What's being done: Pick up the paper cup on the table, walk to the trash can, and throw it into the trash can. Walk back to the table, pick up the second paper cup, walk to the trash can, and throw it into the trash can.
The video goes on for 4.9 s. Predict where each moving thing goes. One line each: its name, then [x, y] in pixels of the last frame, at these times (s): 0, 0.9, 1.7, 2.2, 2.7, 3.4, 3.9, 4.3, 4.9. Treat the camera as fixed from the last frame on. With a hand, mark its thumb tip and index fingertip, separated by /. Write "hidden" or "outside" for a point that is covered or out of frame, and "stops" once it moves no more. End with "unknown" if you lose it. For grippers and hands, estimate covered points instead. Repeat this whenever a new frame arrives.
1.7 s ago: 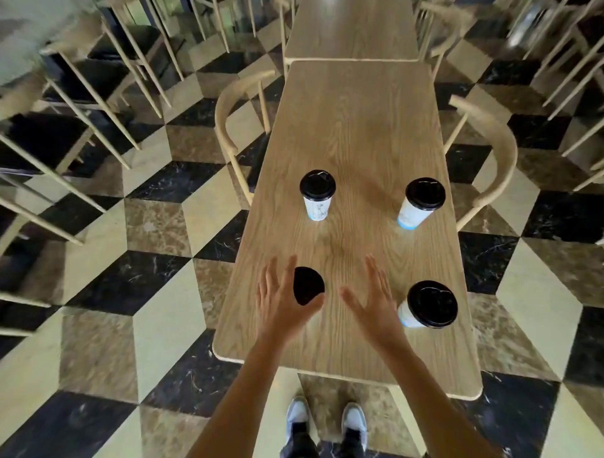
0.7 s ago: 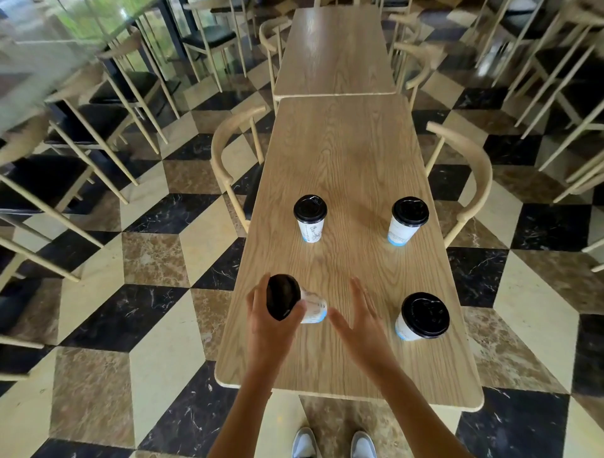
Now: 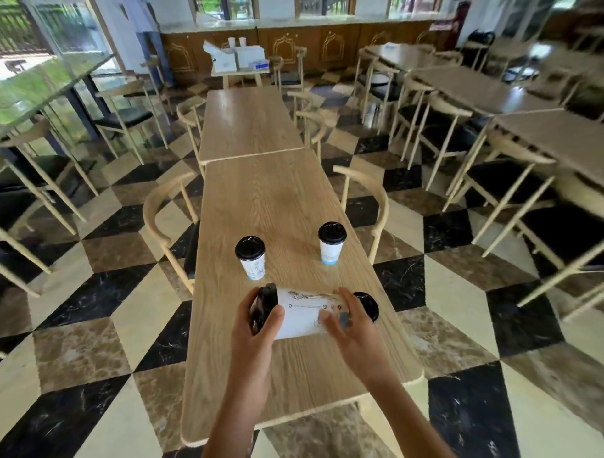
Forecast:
white paper cup with black lid: [297, 313] outside outside outside outside outside outside outside hidden
left hand: [284, 310]/[267, 287] outside unknown
right hand: [321, 312]/[336, 287] outside unknown

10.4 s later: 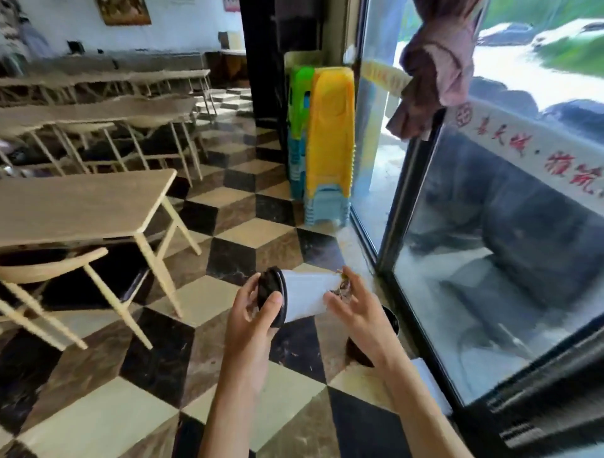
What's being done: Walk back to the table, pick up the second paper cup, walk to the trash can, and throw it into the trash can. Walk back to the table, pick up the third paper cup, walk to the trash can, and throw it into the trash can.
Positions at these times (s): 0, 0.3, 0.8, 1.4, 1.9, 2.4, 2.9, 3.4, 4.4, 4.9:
white paper cup with black lid: [300, 296] [363, 265] [402, 226] [396, 277] [371, 333] [368, 326] [368, 326] [368, 326] hidden hidden
left hand: [280, 296]/[267, 271] [356, 250]/[344, 236] [392, 199]/[388, 195] [391, 251]/[384, 252] [366, 311]/[362, 310] [366, 306]/[362, 302] [377, 258]/[372, 250] [387, 153]/[377, 141] [246, 180]/[204, 169] unknown
right hand: [326, 294]/[336, 268] [388, 258]/[400, 243] [418, 217]/[434, 211] [408, 264]/[418, 261] [382, 324]/[389, 323] [383, 324]/[388, 323] [396, 266]/[402, 262] [418, 143]/[429, 136] [280, 151]/[268, 127] unknown

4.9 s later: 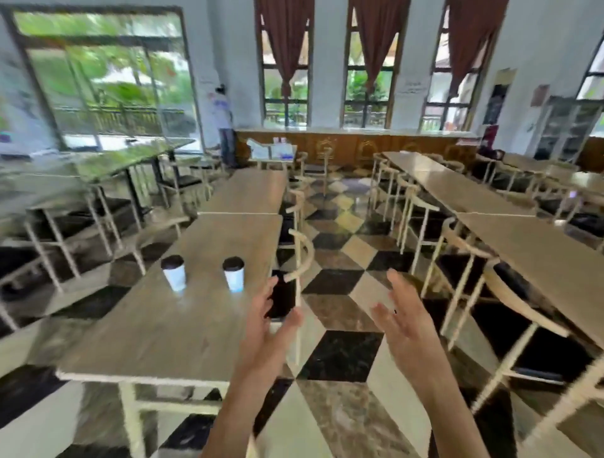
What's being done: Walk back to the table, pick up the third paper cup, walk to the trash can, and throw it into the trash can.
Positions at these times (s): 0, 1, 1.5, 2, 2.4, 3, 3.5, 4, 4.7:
white paper cup with black lid: [174, 273] [174, 273] [174, 273] [177, 267] [175, 267] [186, 242] [251, 255] [413, 408] hidden
left hand: [302, 305]/[282, 279] [142, 243]/[129, 235] [157, 246]/[148, 241] [180, 262]/[171, 252] [179, 263]/[169, 254] [171, 232]/[173, 229] [236, 246]/[245, 235] [392, 383]/[408, 352] outside
right hand: [374, 299]/[388, 265] [179, 229]/[191, 222] [181, 242]/[193, 239] [184, 250]/[197, 249] [185, 250]/[198, 251] [193, 241]/[207, 239] [259, 259]/[284, 260] outside unknown

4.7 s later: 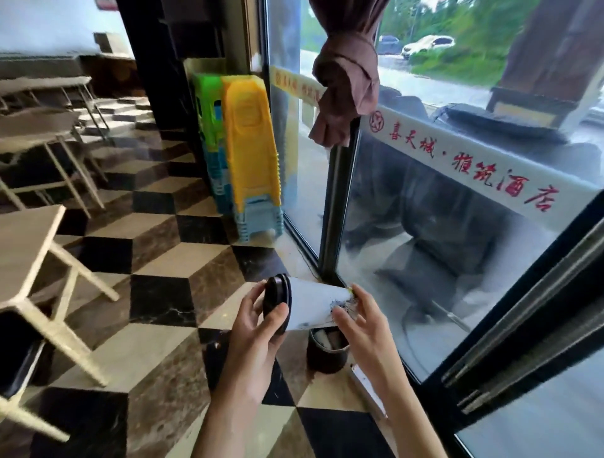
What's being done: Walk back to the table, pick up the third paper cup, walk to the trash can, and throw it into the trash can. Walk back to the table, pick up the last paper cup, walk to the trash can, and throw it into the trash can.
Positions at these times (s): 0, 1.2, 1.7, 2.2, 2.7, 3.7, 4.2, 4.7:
white paper cup with black lid: [309, 304] [339, 286] [333, 310] [336, 301] [336, 301] hidden hidden hidden
left hand: [289, 306]/[274, 281] [329, 292]/[324, 289] [324, 314]/[321, 315] [326, 307]/[324, 307] [330, 250]/[328, 244] [284, 101]/[271, 89] [214, 153]/[181, 142] unknown
right hand: [333, 307]/[349, 283] [345, 302]/[353, 301] [338, 325]/[347, 326] [342, 322]/[350, 322] [349, 257]/[359, 253] [321, 107]/[330, 93] [247, 137]/[238, 119] outside

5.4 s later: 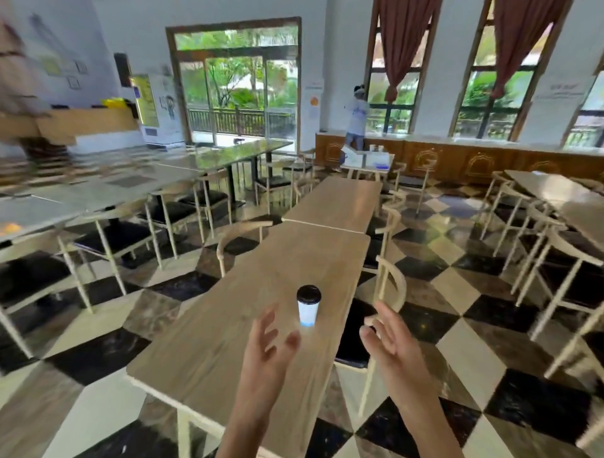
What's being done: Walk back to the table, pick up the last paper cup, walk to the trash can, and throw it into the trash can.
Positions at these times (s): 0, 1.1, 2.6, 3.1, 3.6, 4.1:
white paper cup with black lid: [308, 305] [308, 305] [323, 278] [439, 346] hidden hidden
left hand: [293, 333]/[279, 305] [313, 277]/[301, 276] [312, 258]/[308, 251] [412, 316]/[419, 303] unknown
right hand: [362, 324]/[373, 296] [329, 278]/[338, 276] [339, 267]/[347, 263] [464, 352]/[492, 352] unknown

